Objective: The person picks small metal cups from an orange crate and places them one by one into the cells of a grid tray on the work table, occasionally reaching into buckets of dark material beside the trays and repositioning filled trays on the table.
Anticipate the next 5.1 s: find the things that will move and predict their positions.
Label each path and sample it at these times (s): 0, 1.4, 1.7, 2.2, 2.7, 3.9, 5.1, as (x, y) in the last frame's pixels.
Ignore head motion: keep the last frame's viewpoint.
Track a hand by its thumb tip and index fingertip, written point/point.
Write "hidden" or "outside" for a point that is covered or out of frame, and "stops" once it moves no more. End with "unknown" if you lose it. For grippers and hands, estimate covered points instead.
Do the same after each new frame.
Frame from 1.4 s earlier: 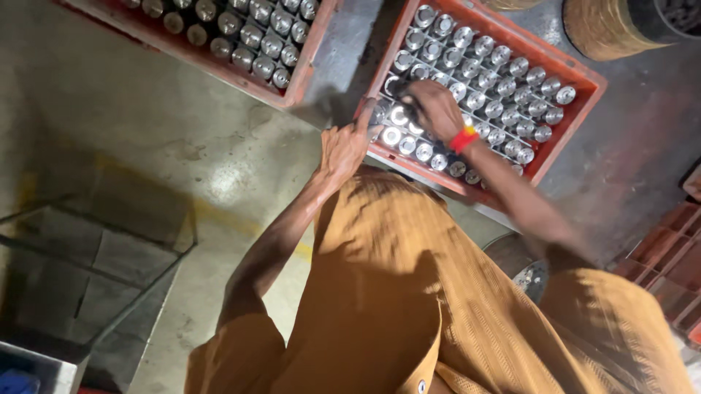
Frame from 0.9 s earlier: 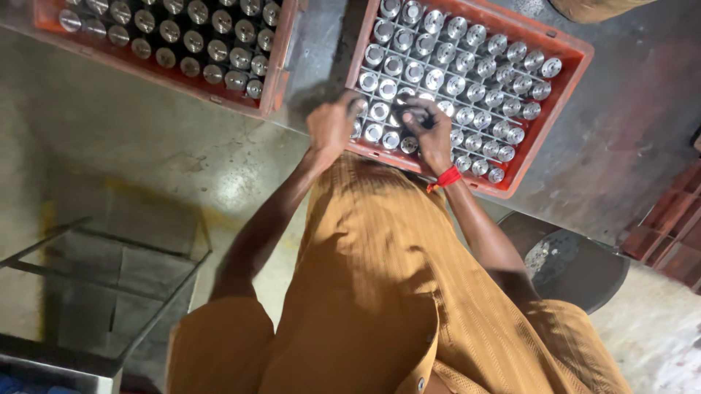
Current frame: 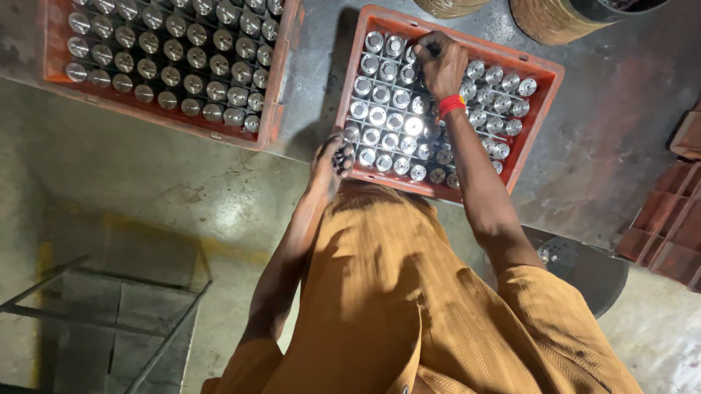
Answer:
handful of small dark metal discs: (342, 160) (365, 169) (364, 171) (378, 168) (381, 165) (387, 147) (378, 134)
left hand: (338, 138)/(348, 137) (364, 146)/(370, 150) (366, 147)/(370, 151) (383, 147)/(392, 146) (382, 143)/(390, 144) (392, 126)/(396, 128) (386, 109)/(393, 104)
right hand: (409, 36)/(417, 32) (409, 170)/(411, 164) (393, 167)/(399, 164) (409, 154)/(410, 146) (406, 141)/(404, 137) (405, 125)/(410, 120) (421, 67)/(425, 61)

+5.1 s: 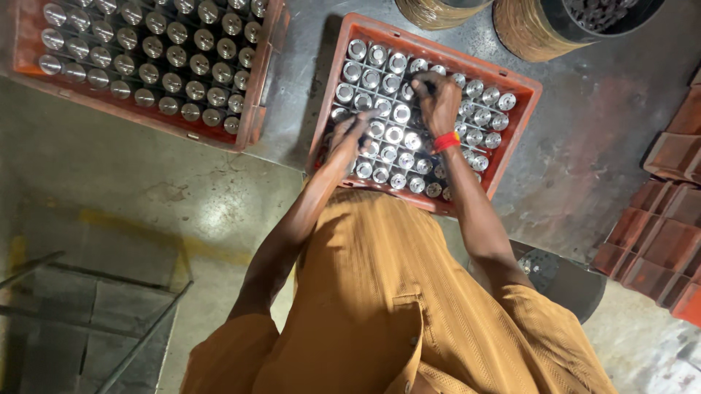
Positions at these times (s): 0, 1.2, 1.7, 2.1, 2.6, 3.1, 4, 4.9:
handful of small dark metal discs: hidden hidden hidden hidden (403, 164) (379, 175) (385, 173) (365, 171)
left hand: (371, 116)/(379, 111) (321, 117)/(295, 105) (311, 111)/(285, 100) (305, 108)/(283, 96) (404, 147)/(418, 149) (382, 150)/(401, 154) (390, 161)/(393, 154) (373, 150)/(382, 148)

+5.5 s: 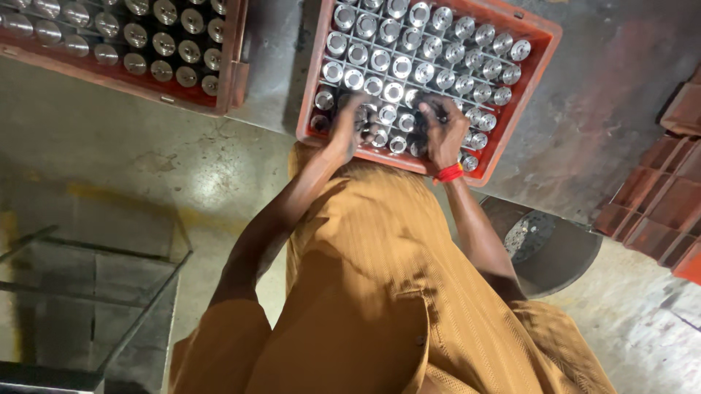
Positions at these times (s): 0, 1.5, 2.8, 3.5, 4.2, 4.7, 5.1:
handful of small dark metal discs: (363, 124) (374, 126) (365, 123) (370, 109) (365, 105) (370, 116) (386, 135)
left hand: (366, 96)/(375, 103) (370, 101)/(380, 105) (370, 99)/(374, 100) (372, 86)/(375, 86) (362, 85)/(372, 89) (367, 88)/(378, 104) (386, 113)/(393, 129)
right hand: (417, 106)/(421, 100) (427, 69)/(430, 68) (433, 64)/(432, 61) (433, 39)/(440, 38) (438, 24)/(445, 20) (426, 57)/(426, 46) (414, 136)/(419, 125)

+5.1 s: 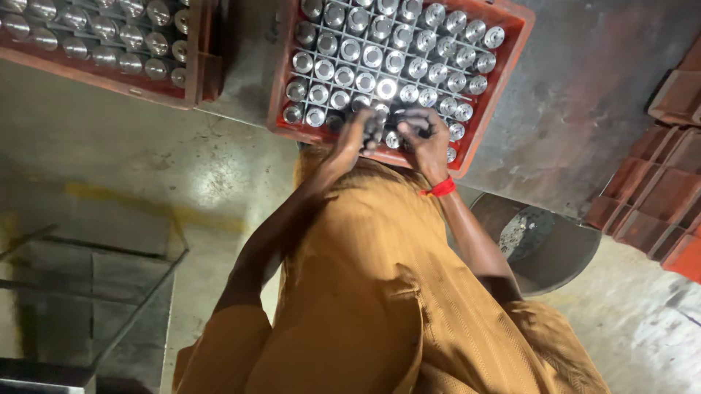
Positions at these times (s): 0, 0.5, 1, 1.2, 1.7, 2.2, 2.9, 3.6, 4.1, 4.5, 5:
handful of small dark metal discs: (371, 129) (366, 132) (364, 125) (365, 127) (362, 132) (340, 128) (365, 132) (363, 125) (380, 124) (349, 119) (366, 112)
left hand: (371, 106)/(379, 123) (372, 119)/(383, 110) (359, 109)/(367, 103) (363, 102)/(371, 107) (368, 108)/(378, 112) (343, 105)/(349, 106) (366, 109)/(370, 112) (364, 104)/(371, 105) (387, 119)/(391, 111) (314, 80)/(369, 76) (322, 76)/(376, 65)
right hand: (398, 129)/(403, 118) (391, 133)/(396, 128) (401, 122)/(407, 116) (397, 112)/(403, 106) (411, 116)/(416, 107) (432, 85)/(434, 85) (400, 120)/(405, 109) (388, 115)/(394, 106) (395, 125)/(394, 119) (422, 70)/(429, 68) (377, 117)/(379, 103)

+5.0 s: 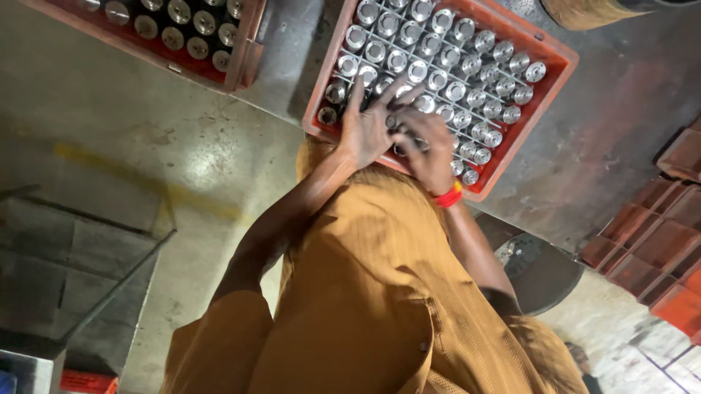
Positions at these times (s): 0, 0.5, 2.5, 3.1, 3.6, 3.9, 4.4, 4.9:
handful of small dark metal discs: hidden hidden outside (383, 119) (352, 120) (356, 122) (369, 128) (385, 143)
left hand: (354, 80)/(408, 78) (328, 99)/(372, 87) (332, 101)/(323, 99) (392, 99)/(409, 107) (356, 94)/(366, 98) (358, 98)/(368, 107) (374, 107)/(384, 105) (392, 125)/(400, 124)
right hand: (404, 130)/(407, 116) (464, 70)/(471, 64) outside (383, 107)/(385, 101) (483, 50)/(489, 43) (478, 34)/(485, 32) (480, 85)/(496, 74) (417, 160)/(421, 159)

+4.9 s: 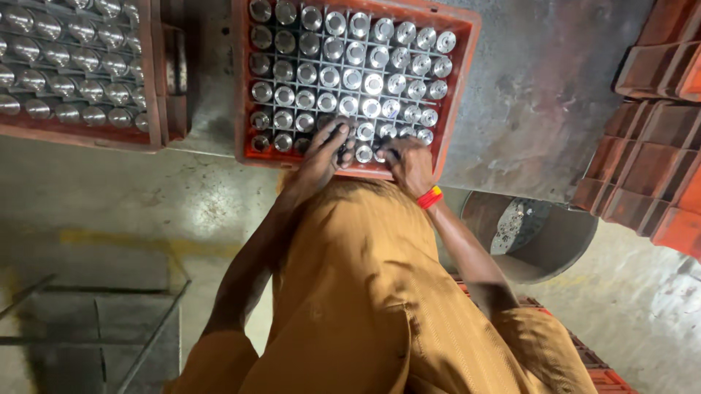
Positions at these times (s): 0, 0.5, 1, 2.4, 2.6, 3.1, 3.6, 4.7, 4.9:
handful of small dark metal discs: (343, 149) (359, 143) (343, 145) (345, 134) (348, 134) (353, 131) (338, 142) (306, 23) (330, 78)
left hand: (343, 129)/(352, 126) (362, 118)/(369, 127) (341, 121)/(348, 125) (344, 110)/(351, 121) (347, 113)/(356, 117) (363, 112)/(369, 103) (337, 120)/(346, 122) outside (329, 45)/(340, 52)
right hand: (382, 154)/(385, 152) (400, 134)/(405, 122) (387, 141)/(392, 131) (409, 98)/(415, 90) (412, 104)/(415, 98) (398, 100)/(401, 91) (398, 86)/(404, 82) (408, 45)/(413, 42) (414, 50)/(414, 45)

